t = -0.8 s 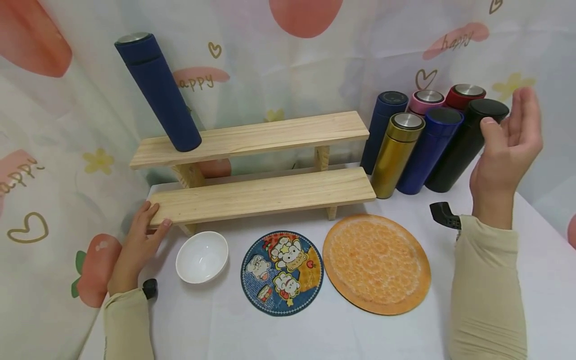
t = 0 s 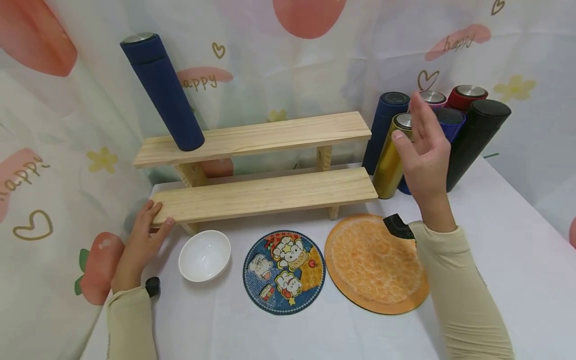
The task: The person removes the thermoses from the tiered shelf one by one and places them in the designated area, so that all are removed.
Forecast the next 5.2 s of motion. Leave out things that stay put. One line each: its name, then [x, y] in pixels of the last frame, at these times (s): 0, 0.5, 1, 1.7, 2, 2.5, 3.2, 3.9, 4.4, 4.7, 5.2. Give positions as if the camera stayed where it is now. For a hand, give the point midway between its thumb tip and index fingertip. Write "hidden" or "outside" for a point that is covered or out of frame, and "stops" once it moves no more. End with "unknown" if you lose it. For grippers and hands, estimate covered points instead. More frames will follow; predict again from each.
right hand: [415, 116] [363, 129] [325, 130] [292, 125] [281, 120] [256, 113] [232, 110] [207, 107] [194, 102] [185, 105] [179, 95]

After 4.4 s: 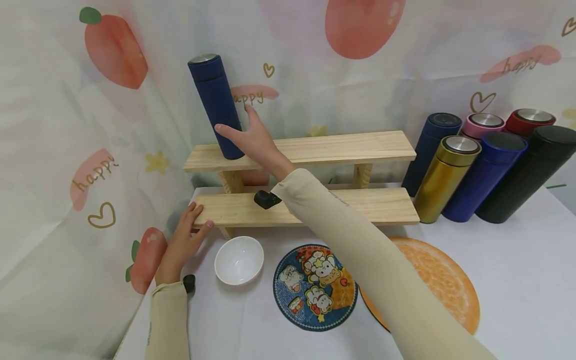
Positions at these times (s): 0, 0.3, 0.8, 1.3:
right hand: [244, 114] [236, 116] [231, 107] [229, 106]

